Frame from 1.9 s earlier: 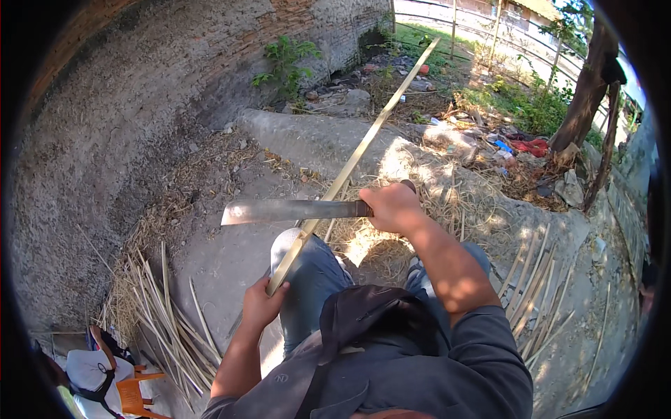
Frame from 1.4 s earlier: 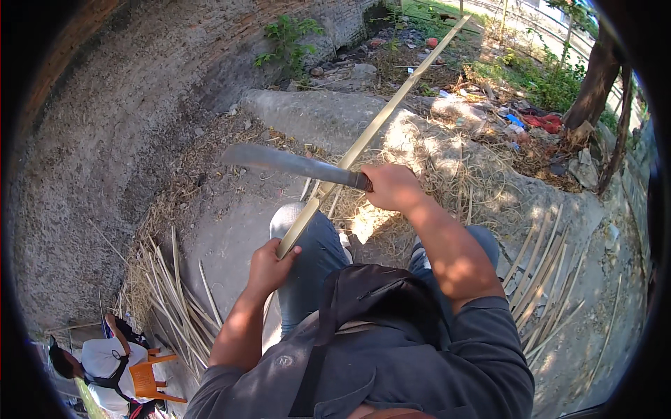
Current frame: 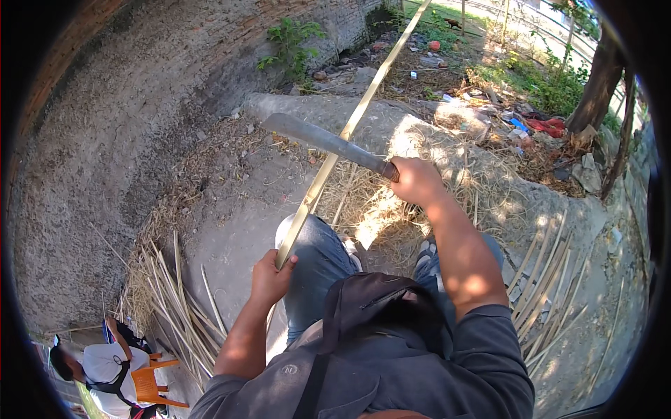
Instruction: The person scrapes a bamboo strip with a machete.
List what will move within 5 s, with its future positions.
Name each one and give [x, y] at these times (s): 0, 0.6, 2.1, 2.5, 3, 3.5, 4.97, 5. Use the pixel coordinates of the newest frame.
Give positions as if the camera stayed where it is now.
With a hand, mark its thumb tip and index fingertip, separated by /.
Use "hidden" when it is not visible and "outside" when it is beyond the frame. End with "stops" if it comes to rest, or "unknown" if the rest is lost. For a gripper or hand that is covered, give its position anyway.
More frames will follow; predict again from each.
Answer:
steel machete with brown handle: [341, 148] [334, 143] [341, 142] [330, 156] [438, 94] [421, 76] [322, 157] [325, 138]
long pale bamboo strip: [344, 137] [347, 144] [355, 152] [348, 149] [337, 155] [374, 154] [349, 137] [349, 135]
left hand: [299, 253]/[286, 259] [292, 265]/[280, 271] [281, 283]/[270, 285] [277, 289]/[266, 292] [263, 303]/[252, 305] [301, 265]/[285, 267] [311, 232]/[296, 241] [311, 232]/[295, 241]
right hand: [397, 178]/[397, 170] [392, 177]/[392, 170] [402, 172]/[402, 166] [393, 180]/[390, 171] [433, 145]/[439, 146] [430, 142]/[435, 141] [389, 173]/[389, 166] [389, 171]/[390, 163]

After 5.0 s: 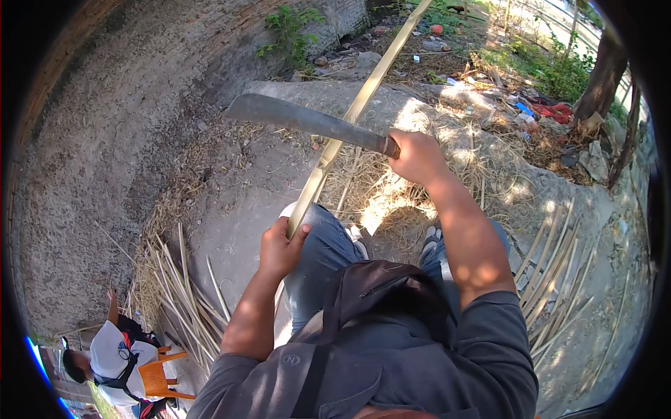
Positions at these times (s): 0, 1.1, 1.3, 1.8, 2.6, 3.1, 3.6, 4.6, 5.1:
steel machete with brown handle: [323, 125] [350, 95] [319, 187] [317, 186] [326, 142] [339, 118] [372, 91] [316, 180] [405, 81]
long pale bamboo strip: [348, 120] [344, 132] [343, 134] [340, 136] [338, 138] [338, 141] [330, 135] [340, 132] [340, 149]
left hand: [311, 222]/[296, 231] [303, 246]/[287, 255] [300, 246]/[284, 253] [299, 242]/[282, 247] [295, 252]/[278, 255] [289, 257]/[274, 259] [276, 267]/[262, 270] [279, 258]/[264, 260] [267, 286]/[253, 289]
right hand: [391, 156]/[392, 148] [401, 148]/[400, 139] [381, 174]/[376, 165] [377, 175]/[374, 167] [385, 166]/[384, 158] [398, 154]/[399, 147] [419, 142]/[423, 134] [374, 172]/[377, 161] [425, 135]/[431, 134]

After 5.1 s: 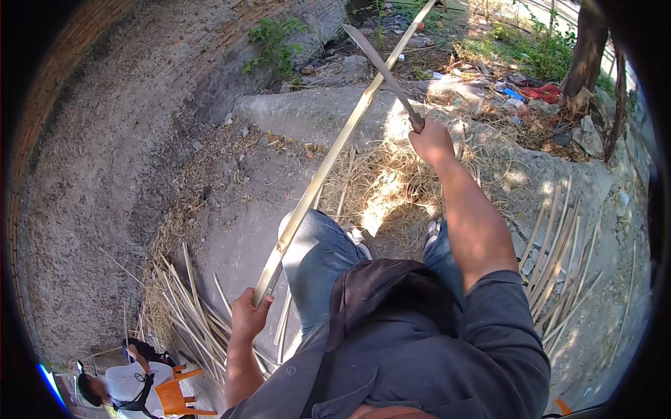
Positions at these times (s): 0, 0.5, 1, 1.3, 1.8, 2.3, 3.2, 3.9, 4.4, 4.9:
steel machete with brown handle: [390, 81] [364, 87] [356, 77] [374, 74] [359, 87] [375, 80] [394, 49] [428, 62] [433, 58] [436, 58]
long pale bamboo strip: [333, 154] [346, 149] [309, 149] [327, 149] [346, 148] [338, 151] [364, 154] [355, 137] [314, 132] [335, 133]
left hand: [275, 294]/[261, 298] [292, 274]/[275, 277] [277, 279]/[264, 282] [276, 285]/[262, 287] [286, 281]/[270, 284] [276, 298]/[264, 300] [293, 303]/[279, 303] [288, 302]/[277, 302] [277, 269]/[268, 273] [284, 278]/[272, 281]
right hand: [415, 131]/[421, 130] [403, 138]/[407, 132] [410, 130]/[414, 124] [413, 128]/[420, 126] [404, 138]/[409, 134] [413, 134]/[419, 130] [412, 115]/[424, 118] [416, 114]/[426, 122] [418, 111]/[428, 120] [405, 98]/[409, 107]

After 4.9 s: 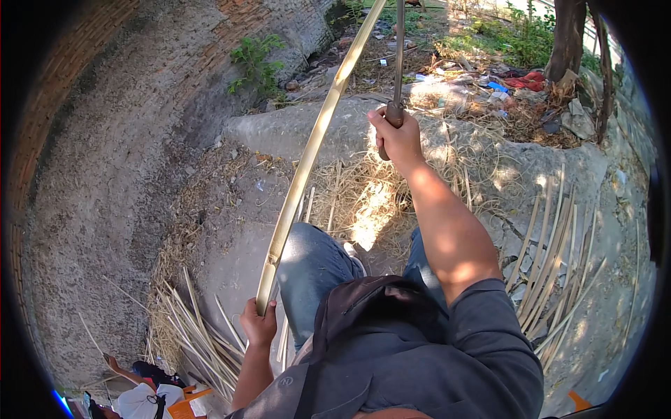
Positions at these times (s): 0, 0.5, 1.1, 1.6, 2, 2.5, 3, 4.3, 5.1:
steel machete with brown handle: [399, 65] [414, 78] [418, 89] [426, 95] [430, 95] [430, 98] [435, 88] [307, 189] [302, 221]
long pale bamboo strip: [311, 152] [314, 165] [338, 170] [352, 173] [356, 176] [362, 180] [331, 175] [321, 203] [318, 203]
left hand: [274, 299]/[263, 302] [268, 320]/[256, 321] [277, 328]/[264, 326] [281, 331]/[267, 329] [281, 327]/[263, 326] [294, 339]/[284, 337] [288, 334]/[284, 342] [296, 309]/[292, 321] [295, 309]/[292, 320]
right hand: [371, 112]/[377, 120] [383, 107]/[386, 119] [388, 114]/[388, 125] [397, 110]/[393, 115] [398, 111]/[397, 117] [400, 109]/[399, 115] [404, 110]/[407, 116] [366, 189]/[364, 184] [363, 198]/[359, 194]

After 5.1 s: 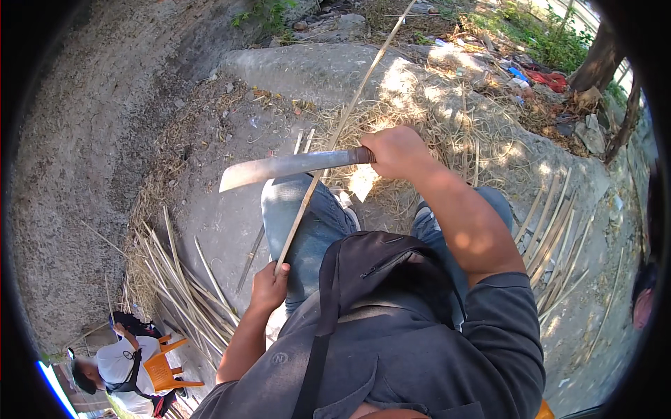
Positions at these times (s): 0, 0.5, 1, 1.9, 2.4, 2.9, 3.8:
steel machete with brown handle: [312, 161] [314, 159] [361, 89] [327, 152] [320, 169] [318, 172] [373, 67]
long pale bamboo strip: [331, 145] [337, 139] [341, 133] [341, 136] [338, 148] [339, 148] [340, 134]
right hand: [386, 148]/[382, 142] [383, 154]/[380, 150] [410, 127]/[410, 121] [395, 138]/[391, 133] [387, 149]/[383, 143] [383, 154]/[381, 149] [405, 123]/[409, 122]

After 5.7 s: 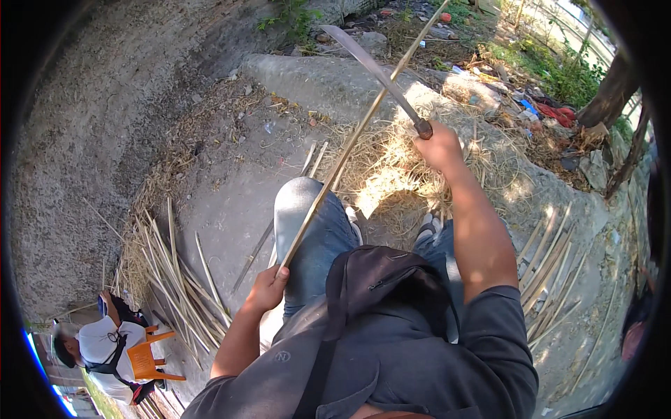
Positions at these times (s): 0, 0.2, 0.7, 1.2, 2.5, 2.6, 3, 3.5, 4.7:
steel machete with brown handle: [385, 80] [369, 71] [324, 142] [344, 95] [318, 162] [341, 103] [322, 150] [323, 175] [335, 159]
long pale bamboo strip: [353, 139] [354, 134] [344, 128] [343, 133] [332, 130] [342, 127] [344, 134] [350, 136] [335, 158]
left hand: [289, 265]/[285, 279] [290, 250]/[287, 267] [327, 233]/[303, 229] [318, 235]/[298, 232] [299, 241]/[291, 240] [296, 244]/[289, 243] [293, 252]/[284, 252] [285, 264]/[278, 263] [275, 256]/[273, 271]
right hand: [421, 135]/[426, 134] [414, 130]/[422, 126] [391, 156]/[392, 146] [402, 142]/[405, 133] [378, 159]/[377, 150] [395, 143]/[396, 136] [393, 150]/[392, 141] [385, 164]/[381, 158] [400, 168]/[397, 163]

